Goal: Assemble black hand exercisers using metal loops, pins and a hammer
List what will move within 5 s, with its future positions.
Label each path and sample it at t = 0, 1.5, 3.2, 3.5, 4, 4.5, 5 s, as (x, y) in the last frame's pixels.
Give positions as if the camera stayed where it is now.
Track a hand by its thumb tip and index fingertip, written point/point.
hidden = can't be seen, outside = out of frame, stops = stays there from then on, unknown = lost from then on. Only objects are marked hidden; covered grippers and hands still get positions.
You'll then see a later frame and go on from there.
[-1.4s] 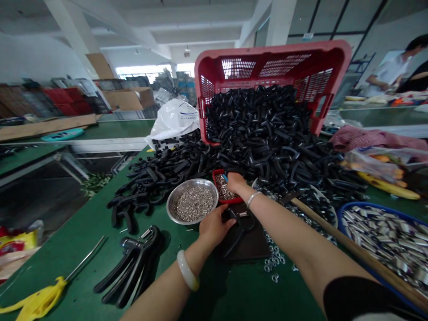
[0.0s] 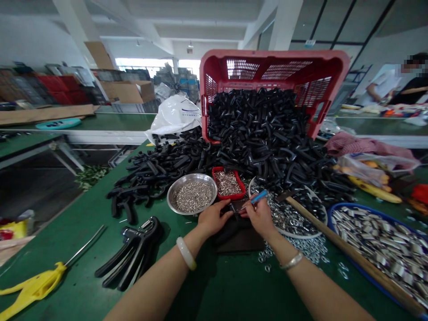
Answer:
blue-handled awl: (256, 200) (261, 206) (226, 180) stops
left hand: (232, 212)/(230, 200) (231, 211)/(229, 199) (196, 200)/(194, 200) (195, 195)/(192, 196) (194, 196)/(194, 196) (217, 199)/(219, 199) (232, 209)/(232, 209)

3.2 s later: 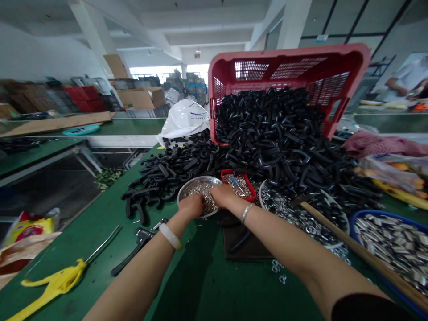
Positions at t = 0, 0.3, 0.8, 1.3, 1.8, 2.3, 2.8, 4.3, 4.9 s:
black hand exerciser: (241, 234) (241, 234) (241, 234) (245, 229) (247, 228) (248, 228) (248, 229) (248, 228) (242, 234)
left hand: (205, 203)/(203, 203) (204, 198)/(201, 199) (203, 199)/(203, 199) (227, 203)/(229, 203) (242, 214)/(242, 213) (243, 215)/(243, 215) (243, 215)/(243, 215) (245, 212)/(243, 212) (246, 206)/(242, 215)

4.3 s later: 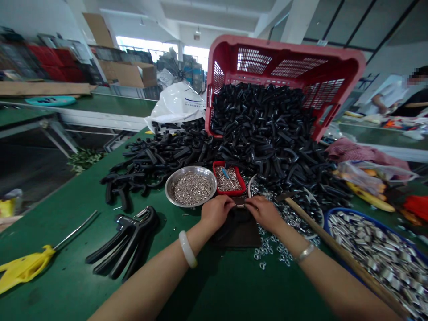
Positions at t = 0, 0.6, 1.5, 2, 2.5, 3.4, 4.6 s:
wooden-handled hammer: (332, 243) (332, 243) (332, 243) (332, 243) (332, 243) (329, 239) (288, 239)
black hand exerciser: (235, 218) (230, 223) (225, 220) (231, 221) (234, 220) (238, 221) (236, 217)
left hand: (234, 204)/(232, 204) (237, 198)/(231, 206) (219, 207)/(222, 205) (234, 205)/(233, 205) (234, 207)/(234, 207) (237, 217)/(240, 209) (231, 229)/(238, 211)
right hand: (247, 203)/(244, 201) (238, 204)/(235, 204) (239, 210)/(237, 212) (246, 223)/(237, 211) (249, 227)/(241, 213) (335, 248)/(323, 234) (303, 254)/(293, 227)

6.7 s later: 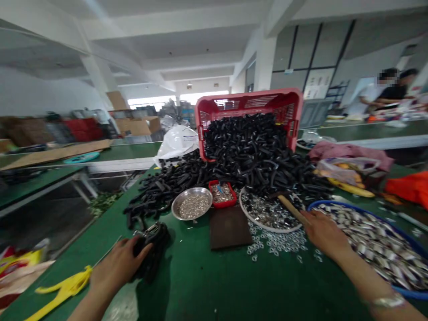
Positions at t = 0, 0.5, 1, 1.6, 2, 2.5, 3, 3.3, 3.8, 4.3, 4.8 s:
wooden-handled hammer: (306, 222) (315, 231) stops
shiny metal sleeve: hidden hidden hidden (340, 213) (301, 223) (291, 231) (272, 224) (267, 224) (259, 221) (250, 219) (245, 217)
small metal loop: hidden hidden hidden hidden hidden hidden (267, 228) (262, 226) (253, 224) (246, 222) (241, 221)
left hand: (151, 242)/(141, 237) (230, 251)/(230, 242) (232, 246)/(232, 238) (261, 237)/(262, 238) (262, 243)/(261, 241) (264, 250)/(262, 246) (266, 227)/(265, 227) (263, 227)/(259, 226) (254, 226)/(250, 225) (247, 224)/(243, 221) (223, 184)/(222, 177)

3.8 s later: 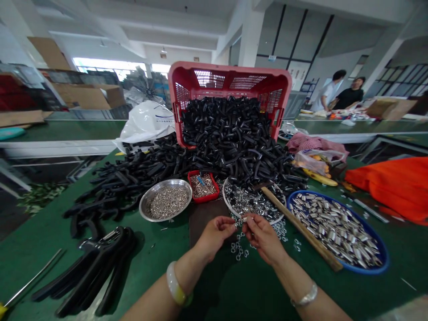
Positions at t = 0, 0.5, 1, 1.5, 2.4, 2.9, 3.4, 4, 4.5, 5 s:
black plastic handle piece: hidden hidden hidden (199, 171) (210, 218) (208, 222) (211, 217) (210, 221) stops
shiny metal sleeve: (245, 219) (234, 216) (229, 214) (236, 210) (216, 197) (217, 204) stops
small metal loop: (238, 222) (230, 220) (225, 218) (233, 213) hidden hidden hidden hidden hidden hidden
left hand: (239, 226)/(234, 223) (232, 223)/(227, 218) (203, 175)/(202, 166) (207, 173)/(201, 165) (210, 198)/(217, 208) (210, 199)/(216, 214) (210, 201)/(215, 205) (211, 202)/(218, 210) stops
right hand: (246, 217)/(244, 219) (234, 215)/(232, 215) (231, 214)/(227, 213) (237, 210)/(233, 209) (218, 198)/(214, 196) (225, 194)/(225, 199) (254, 209)/(254, 208) (245, 201)/(241, 201) (250, 204)/(250, 205) (217, 208)/(213, 200)

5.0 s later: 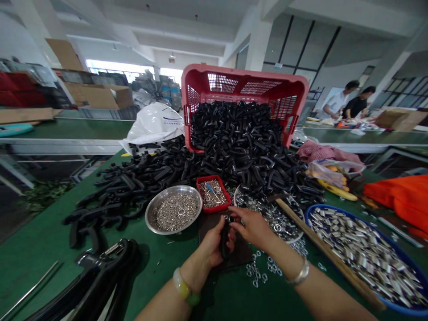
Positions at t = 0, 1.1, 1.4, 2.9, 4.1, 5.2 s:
wooden-handled hammer: (320, 244) (320, 244) (320, 244) (320, 244) (320, 244) (308, 221)
black plastic handle piece: (225, 238) (223, 239) (221, 237) (218, 235) (220, 232) (215, 230)
shiny metal sleeve: (232, 219) (230, 218) (229, 217) (216, 212) hidden (229, 227)
left hand: (225, 215)/(233, 224) (226, 214)/(230, 222) (224, 214)/(230, 222) (223, 212)/(223, 220) (225, 243)/(222, 227) (215, 197)/(214, 196)
right hand: (233, 223)/(227, 212) (263, 197)/(262, 194) (238, 215)/(238, 210) (227, 210)/(230, 218) (229, 230)/(228, 226) (296, 216)/(299, 218)

